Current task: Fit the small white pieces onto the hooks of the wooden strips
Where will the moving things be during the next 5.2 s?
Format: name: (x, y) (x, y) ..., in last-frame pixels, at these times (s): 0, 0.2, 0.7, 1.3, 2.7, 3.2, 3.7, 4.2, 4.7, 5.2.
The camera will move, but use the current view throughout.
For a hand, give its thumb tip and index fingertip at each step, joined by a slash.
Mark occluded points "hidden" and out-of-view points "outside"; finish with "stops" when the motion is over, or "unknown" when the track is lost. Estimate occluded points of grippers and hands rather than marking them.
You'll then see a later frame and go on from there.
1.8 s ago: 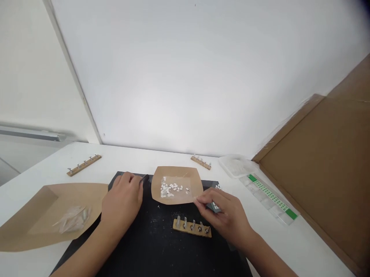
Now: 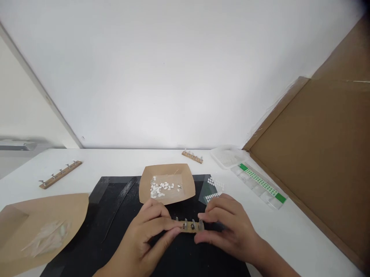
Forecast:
left hand: (173, 225)/(185, 227) (168, 224)/(184, 220) (171, 233)/(183, 238) (170, 231)/(181, 236) (170, 232)/(179, 234) (169, 229)/(178, 231) (168, 228)/(176, 228) (168, 222)/(175, 226) stops
right hand: (196, 241)/(203, 219) (203, 238)/(208, 216) (201, 245)/(205, 219) (198, 247)/(203, 219) (201, 232)/(210, 234) (202, 226)/(210, 239) (202, 229)/(208, 239) (203, 230)/(208, 242) (205, 228)/(207, 233) (206, 230)/(208, 228)

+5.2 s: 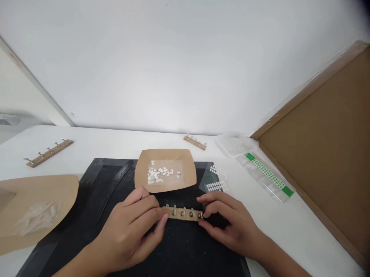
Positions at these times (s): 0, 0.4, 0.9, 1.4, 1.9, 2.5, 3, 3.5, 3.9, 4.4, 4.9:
wooden strip with metal hooks: (183, 214) (184, 216) (183, 222) stops
left hand: (162, 213)/(171, 216) (161, 211)/(173, 207) (163, 209)/(172, 206) (153, 198)/(167, 190) (156, 197)/(160, 198) (137, 190)/(143, 166) (142, 193)/(119, 174) (140, 194)/(120, 182) (138, 193)/(122, 183) (138, 195)/(120, 186) (161, 210)/(173, 196)
right hand: (206, 220)/(208, 219) (204, 226)/(204, 214) (234, 181)/(228, 186) (230, 186)/(226, 186) (234, 179)/(220, 174) (238, 178)/(229, 186) (226, 194)/(224, 191) (223, 190)/(217, 187) (220, 189)/(218, 190) (222, 186)/(219, 190) (225, 184)/(223, 189)

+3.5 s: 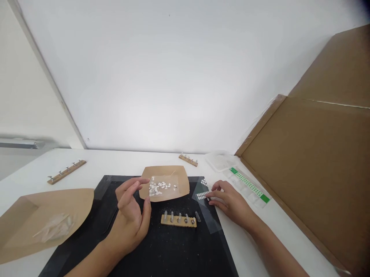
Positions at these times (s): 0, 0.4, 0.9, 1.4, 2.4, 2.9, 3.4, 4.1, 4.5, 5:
wooden strip with metal hooks: (179, 221) (179, 221) (179, 221) (179, 221) (185, 221) (169, 232) (173, 230) hidden hidden hidden
small metal hook peg: (193, 221) (193, 221) (193, 221) (193, 221) (194, 221) (179, 231) (178, 230) hidden hidden hidden
left hand: (146, 197)/(139, 181) (145, 197)/(139, 183) (145, 197)/(138, 184) (162, 211)/(171, 197) (185, 226)/(190, 215) (166, 233)/(174, 225) (177, 228)/(177, 232) (174, 225)/(174, 231) stops
right hand: (211, 199)/(207, 197) (209, 197)/(208, 199) (210, 195)/(208, 199) (213, 193)/(212, 198) (203, 213)/(204, 215) (198, 216)/(198, 218) (185, 212)/(186, 216) (180, 220)/(180, 222) stops

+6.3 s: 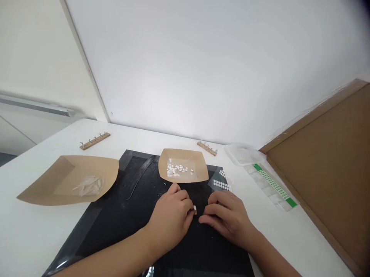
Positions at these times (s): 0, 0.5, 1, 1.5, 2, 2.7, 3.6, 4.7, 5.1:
small white adhesive dot: (195, 209) (193, 207) (194, 205) (193, 204) (194, 203) (195, 202) (202, 197) (195, 194) (204, 207)
small metal hook peg: hidden hidden hidden hidden hidden (193, 204) (203, 200) (203, 206) (203, 208)
left hand: (193, 208)/(192, 215) (192, 207)/(191, 210) (189, 208)/(190, 211) (187, 207)/(190, 211) (186, 207)/(191, 211) (189, 210)/(190, 204) (203, 203)/(202, 192) (200, 198)/(195, 196) (202, 202)/(197, 203)
right hand: (201, 216)/(205, 213) (209, 200)/(199, 194) (195, 207)/(197, 208) (196, 207)/(197, 208) (197, 208)/(195, 208) (198, 199)/(198, 195) (212, 203)/(213, 188) (257, 186)/(227, 181) (213, 217)/(204, 197)

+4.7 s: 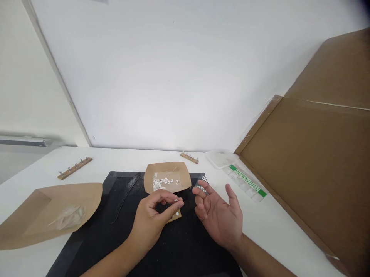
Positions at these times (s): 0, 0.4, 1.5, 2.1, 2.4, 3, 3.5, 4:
small white adhesive dot: (176, 200) (185, 210) (185, 202) (184, 204) (185, 204) hidden hidden (185, 212)
left hand: (180, 202)/(177, 201) (183, 205)/(179, 208) (182, 205)/(186, 207) (182, 204)/(185, 208) (181, 205)/(185, 208) (181, 213)/(188, 212) stops
right hand: (224, 182)/(201, 182) (190, 215)/(184, 201) (188, 207)/(184, 204) (188, 209)/(184, 208) (188, 210)/(186, 210) (190, 213)/(189, 217) (190, 215)/(187, 214) (188, 216)/(187, 216)

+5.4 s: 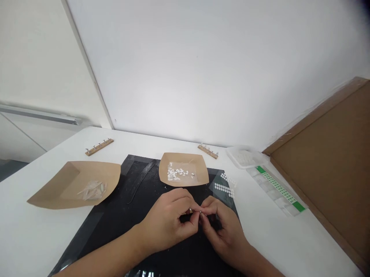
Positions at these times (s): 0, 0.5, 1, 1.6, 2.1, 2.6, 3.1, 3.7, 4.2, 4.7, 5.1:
small metal hook peg: (200, 213) hidden hidden (197, 216) (199, 215) (204, 219) (206, 236) (203, 231) (205, 225) hidden hidden
left hand: (195, 212)/(203, 212) (195, 212)/(203, 214) (194, 211)/(201, 217) (195, 214)/(197, 221) (198, 215)/(201, 215) (197, 217)/(205, 215) (198, 225)/(210, 226) (194, 231)/(202, 232) (200, 227)/(205, 227) (211, 234)/(217, 237) (203, 218)/(212, 218)
right hand: (203, 215)/(202, 218) (201, 215)/(203, 220) (199, 216)/(201, 220) (197, 220)/(200, 221) (202, 218)/(204, 219) (208, 221)/(207, 223) (211, 227)/(209, 232) (208, 231)/(208, 236) (206, 231)/(206, 236) (215, 240)/(211, 247) (209, 221)/(209, 235)

